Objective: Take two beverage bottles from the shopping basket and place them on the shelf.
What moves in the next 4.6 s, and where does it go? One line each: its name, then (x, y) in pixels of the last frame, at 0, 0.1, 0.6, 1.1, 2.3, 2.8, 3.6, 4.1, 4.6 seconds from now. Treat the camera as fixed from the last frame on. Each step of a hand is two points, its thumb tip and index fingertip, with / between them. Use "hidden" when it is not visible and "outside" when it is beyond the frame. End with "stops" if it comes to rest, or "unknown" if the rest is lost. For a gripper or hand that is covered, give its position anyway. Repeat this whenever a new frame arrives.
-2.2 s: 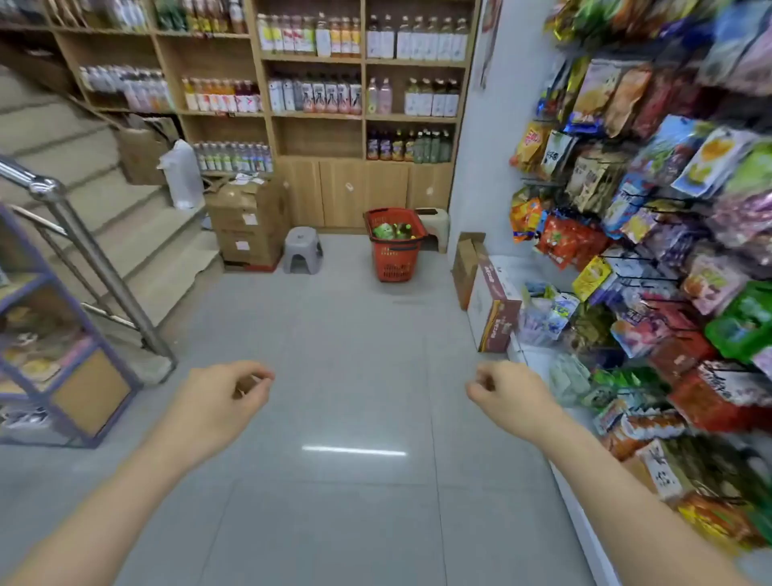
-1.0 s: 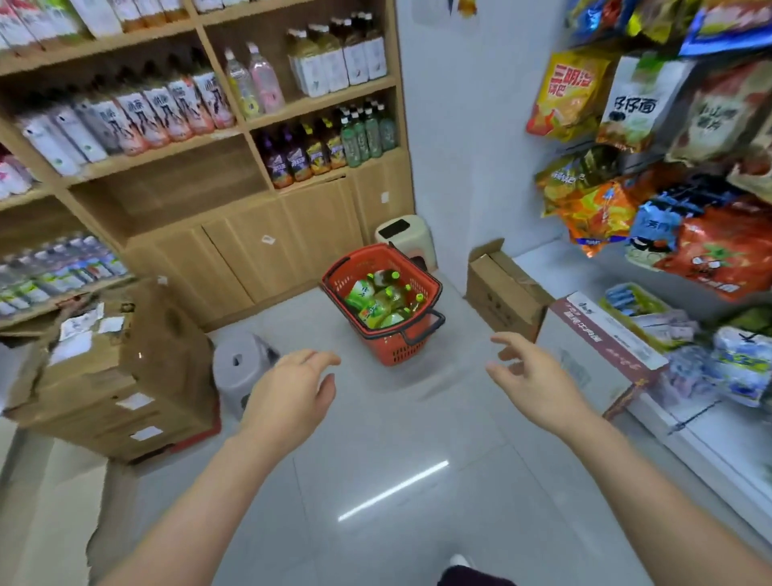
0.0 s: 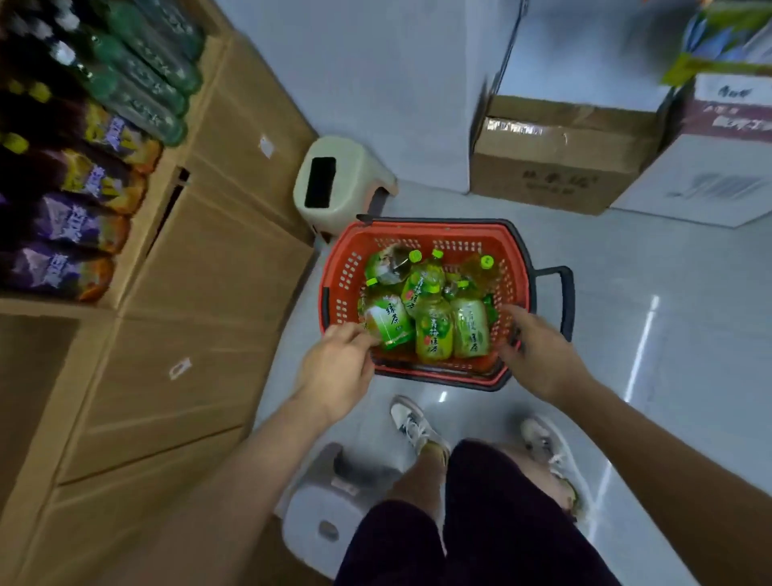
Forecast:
red shopping basket: (428, 302) (428, 302) (428, 302) (428, 302) (428, 302) (428, 302) (428, 302) (428, 302) (423, 321)
green tea bottle with green-white label: (387, 318) (387, 318) (389, 318) (390, 323) (59, 456) (1, 429) outside hidden hidden
green plum tea bottle: (434, 326) (434, 326) (429, 329) (429, 328) (83, 478) (2, 457) outside outside outside
left hand: (369, 353)/(377, 337) (360, 334)/(366, 315) (389, 303)/(365, 285) (399, 306)/(381, 282) (60, 434)/outside outside outside (216, 362)/(230, 351) (317, 350)/(329, 340)
right hand: (500, 342)/(504, 304) (469, 331)/(475, 296) (403, 298)/(436, 270) (408, 288)/(433, 284) (70, 392)/(72, 387) outside (11, 413)/outside (256, 348)/(254, 341) (315, 361)/(326, 352)

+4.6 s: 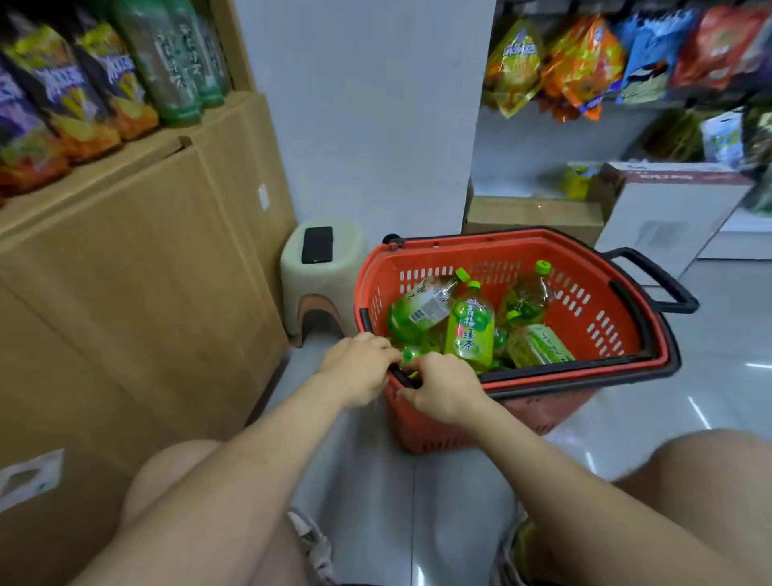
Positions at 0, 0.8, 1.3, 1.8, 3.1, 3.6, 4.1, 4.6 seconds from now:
red shopping basket: (513, 332) (363, 387) stops
green tea bottle with green-white label: (422, 308) (422, 308) (277, 381) (276, 384) hidden hidden hidden hidden
green plum tea bottle: (528, 297) (528, 297) (395, 338) (383, 350) hidden hidden hidden hidden
left hand: (384, 374)/(396, 362) (257, 440)/(274, 427) (305, 386)/(282, 331) (294, 394)/(282, 334) unknown
right hand: (391, 383)/(402, 375) (320, 395)/(320, 353) (369, 321)/(381, 284) (373, 359)/(374, 312) unknown

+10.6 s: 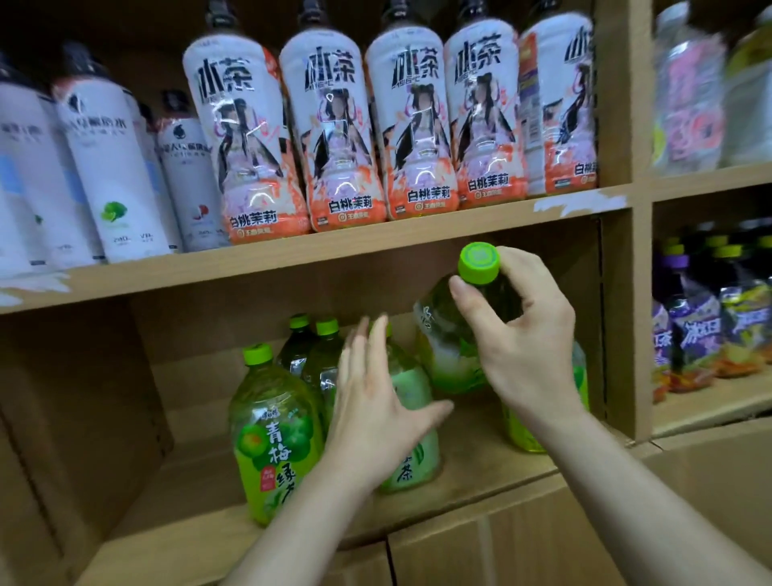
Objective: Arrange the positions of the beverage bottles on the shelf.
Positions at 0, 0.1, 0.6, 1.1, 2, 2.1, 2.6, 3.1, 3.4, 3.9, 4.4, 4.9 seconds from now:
green tea bottle with green-white label: (461, 326) (452, 326) (148, 418) (115, 495) (144, 431) (145, 429) (161, 416) (164, 403) (145, 404) (149, 396) (135, 410) (135, 410)
green plum tea bottle: (275, 437) (275, 437) (275, 437) (275, 437) (275, 437) (275, 437) (275, 437) (275, 437) (275, 437) (275, 437) (273, 438) (297, 444)
green grape tea bottle with pale label: (408, 417) (408, 417) (408, 417) (408, 417) (408, 417) (408, 417) (408, 417) (408, 417) (408, 417) (408, 417) (373, 424) (419, 388)
left hand: (455, 402)/(387, 308) (484, 389)/(402, 283) (207, 482)/(133, 366) (113, 541)/(70, 435) (150, 483)/(117, 434) (150, 505)/(125, 450) (14, 538)/(41, 474) outside (138, 449)/(128, 405) (152, 426)/(144, 405) (283, 446)/(230, 371) (307, 458)/(266, 382)
right hand: (459, 276)/(467, 258) (461, 269)/(472, 251) (121, 354)/(163, 320) (90, 434)/(123, 396) (145, 472)/(193, 410) (138, 456)/(194, 396) (150, 427)/(203, 389) (168, 444)/(174, 386) (161, 438)/(165, 398) (158, 434)/(158, 370) (294, 377)/(316, 317) (363, 373)/(400, 308)

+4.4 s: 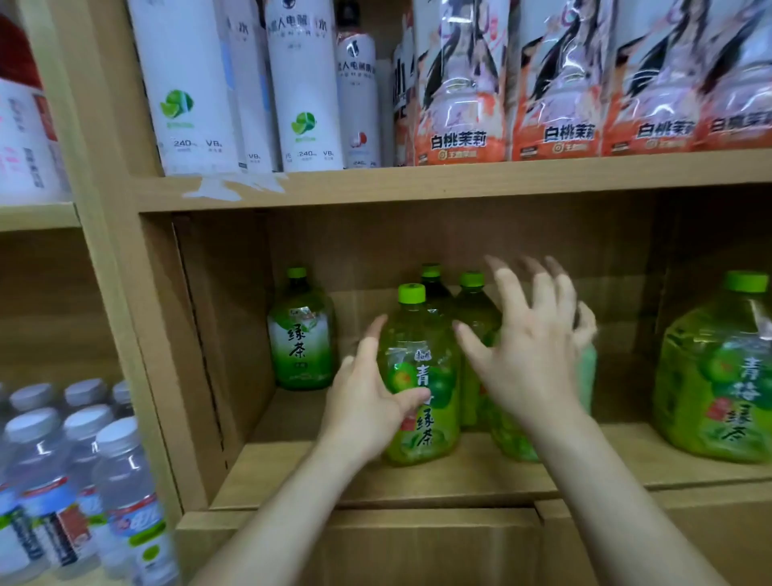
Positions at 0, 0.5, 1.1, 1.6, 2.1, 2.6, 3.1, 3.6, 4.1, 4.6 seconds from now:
green tea bottle with green-white label: (437, 294) (437, 294) (427, 332) (382, 366) (343, 355) (303, 346) (298, 348) (289, 354) stops
green plum tea bottle: (419, 381) (451, 391) (500, 386) (508, 384) (508, 384) (508, 384) (508, 384) (517, 385) (410, 382) (399, 335)
green grape tea bottle with pale label: (545, 387) (567, 359) (577, 350) stops
left hand: (433, 390)/(384, 307) (465, 408)/(424, 323) (445, 327)/(414, 287) (377, 364)/(354, 297) (342, 388)/(344, 309) (319, 351)/(289, 311) (320, 351)/(298, 293) (547, 427)/(488, 318) (436, 404)/(383, 325) (413, 349)/(372, 295)
right hand: (459, 322)/(492, 262) (514, 333)/(568, 269) (453, 355)/(502, 275) (457, 351)/(490, 282) (352, 373)/(368, 319) (333, 375)/(325, 326) (418, 345)/(420, 287) (507, 369)/(536, 322) (469, 348)/(496, 280) (442, 360)/(449, 291)

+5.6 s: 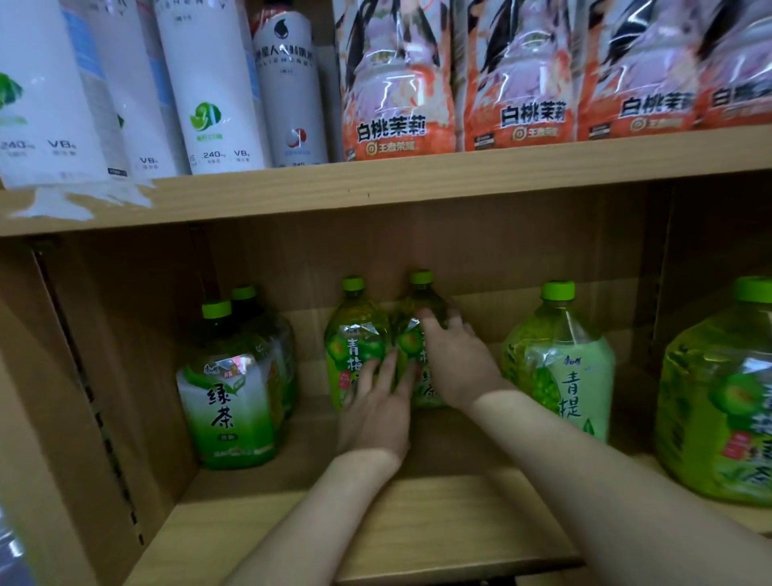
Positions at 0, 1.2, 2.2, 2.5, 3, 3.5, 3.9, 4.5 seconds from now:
green plum tea bottle: (724, 399) (724, 399) (727, 392) (705, 403) (432, 410) (352, 377) (349, 380) (349, 420)
green grape tea bottle with pale label: (560, 366) (522, 351) (494, 337) stops
left hand: (392, 413)/(412, 348) (468, 381)/(456, 337) (699, 432)/(664, 355) (735, 458)/(672, 340) (473, 443)/(389, 350) (369, 407)/(308, 332) (351, 423)/(309, 334) outside
right hand: (440, 360)/(421, 309) (504, 350)/(560, 337) (692, 377)/outside (670, 399)/(743, 322) (474, 442)/(473, 368) (387, 430)/(376, 340) (406, 441)/(402, 362) outside

